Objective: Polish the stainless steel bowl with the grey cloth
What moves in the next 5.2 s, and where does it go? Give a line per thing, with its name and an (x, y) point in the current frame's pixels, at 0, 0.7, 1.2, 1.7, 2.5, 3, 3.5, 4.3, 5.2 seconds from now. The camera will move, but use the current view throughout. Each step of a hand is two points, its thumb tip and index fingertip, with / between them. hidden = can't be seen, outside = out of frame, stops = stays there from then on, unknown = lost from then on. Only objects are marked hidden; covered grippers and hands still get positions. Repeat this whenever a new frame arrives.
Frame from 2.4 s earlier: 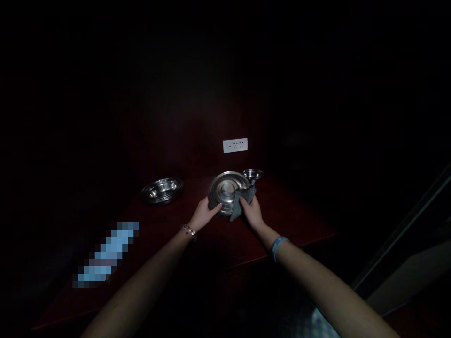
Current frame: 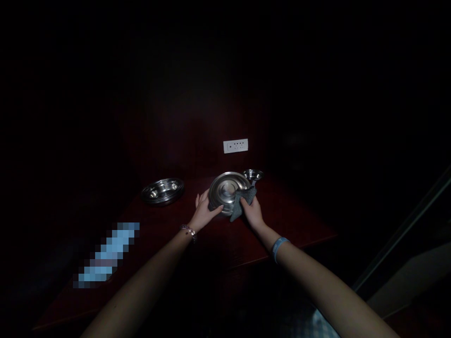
left hand: (222, 205)/(218, 190) (222, 205)/(219, 190) (221, 203)/(219, 192) (216, 202)/(217, 198) (218, 203)/(219, 197) (220, 204)/(221, 197) (226, 208)/(226, 198) (217, 201)/(219, 197) (222, 208)/(227, 202)

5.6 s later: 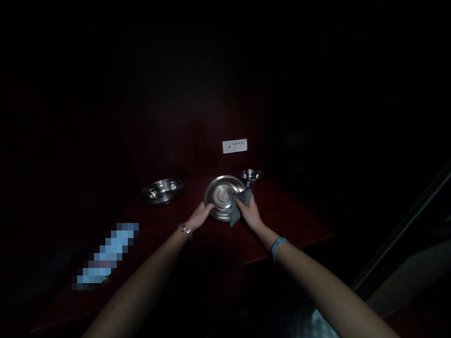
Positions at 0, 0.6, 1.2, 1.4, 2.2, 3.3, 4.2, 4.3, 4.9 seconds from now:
left hand: (214, 203)/(218, 200) (211, 199)/(216, 197) (226, 208)/(226, 197) (229, 212)/(229, 199) (218, 211)/(221, 203) (222, 204)/(223, 198) (219, 206)/(217, 192) (218, 204)/(217, 192) (225, 205)/(222, 194)

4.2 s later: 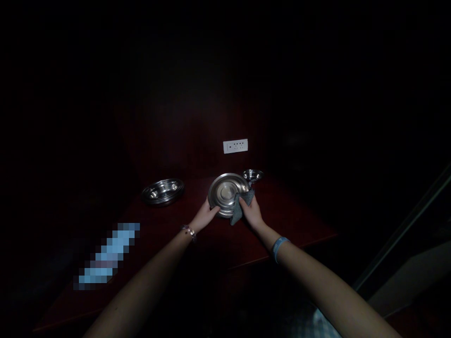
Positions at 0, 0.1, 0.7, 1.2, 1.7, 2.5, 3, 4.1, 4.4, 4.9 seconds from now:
left hand: (220, 206)/(218, 192) (219, 205)/(218, 192) (226, 205)/(223, 194) (225, 209)/(223, 194) (216, 203)/(217, 193) (224, 206)/(221, 193) (213, 194)/(216, 192) (221, 202)/(220, 191) (216, 199)/(216, 190) (210, 195)/(214, 194)

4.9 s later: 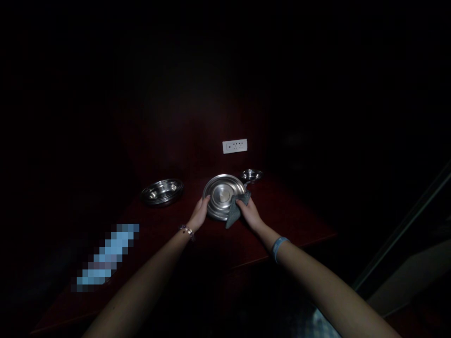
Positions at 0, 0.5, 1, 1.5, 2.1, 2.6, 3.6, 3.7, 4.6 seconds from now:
left hand: (209, 195)/(214, 195) (220, 202)/(217, 191) (221, 203)/(219, 193) (222, 204)/(220, 194) (222, 204)/(219, 193) (221, 204)/(219, 197) (216, 201)/(214, 191) stops
right hand: (237, 199)/(237, 192) (238, 196)/(242, 189) (234, 198)/(234, 194) (231, 199)/(235, 195) (233, 199)/(242, 189) (240, 194)/(246, 188) (235, 200)/(234, 194) (235, 200)/(233, 196) (234, 198)/(232, 198)

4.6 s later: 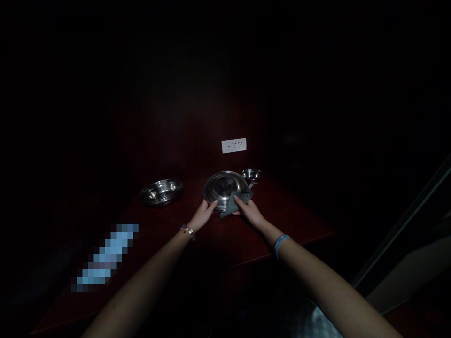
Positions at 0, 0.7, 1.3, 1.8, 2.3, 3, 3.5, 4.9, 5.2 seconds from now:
left hand: (217, 199)/(216, 192) (217, 201)/(217, 193) (216, 201)/(215, 194) (219, 201)/(219, 192) (216, 203)/(216, 194) (211, 199)/(214, 194) (223, 206)/(223, 197) unknown

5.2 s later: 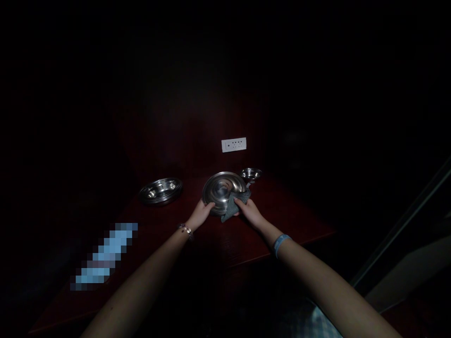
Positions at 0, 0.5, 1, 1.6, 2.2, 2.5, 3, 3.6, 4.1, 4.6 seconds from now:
grey cloth: (234, 205) (234, 204) (234, 204) (234, 204) (237, 203) (237, 206) (240, 199) (236, 199) (236, 190) (223, 199)
left hand: (215, 200)/(216, 195) (211, 191)/(208, 183) (216, 199)/(213, 189) (211, 196)/(207, 182) (220, 214)/(228, 200) (216, 211)/(227, 208) (218, 209)/(229, 207) (215, 192)/(219, 193) (211, 189)/(220, 189) (212, 193)/(221, 194)
right hand: (232, 197)/(233, 201) (233, 196)/(233, 201) (232, 196)/(234, 202) (233, 196)/(233, 201) (238, 196)/(237, 199) (236, 198)/(236, 202) (243, 188)/(234, 194) (240, 189)/(232, 190) (235, 195)/(236, 183) (217, 223)/(215, 196)

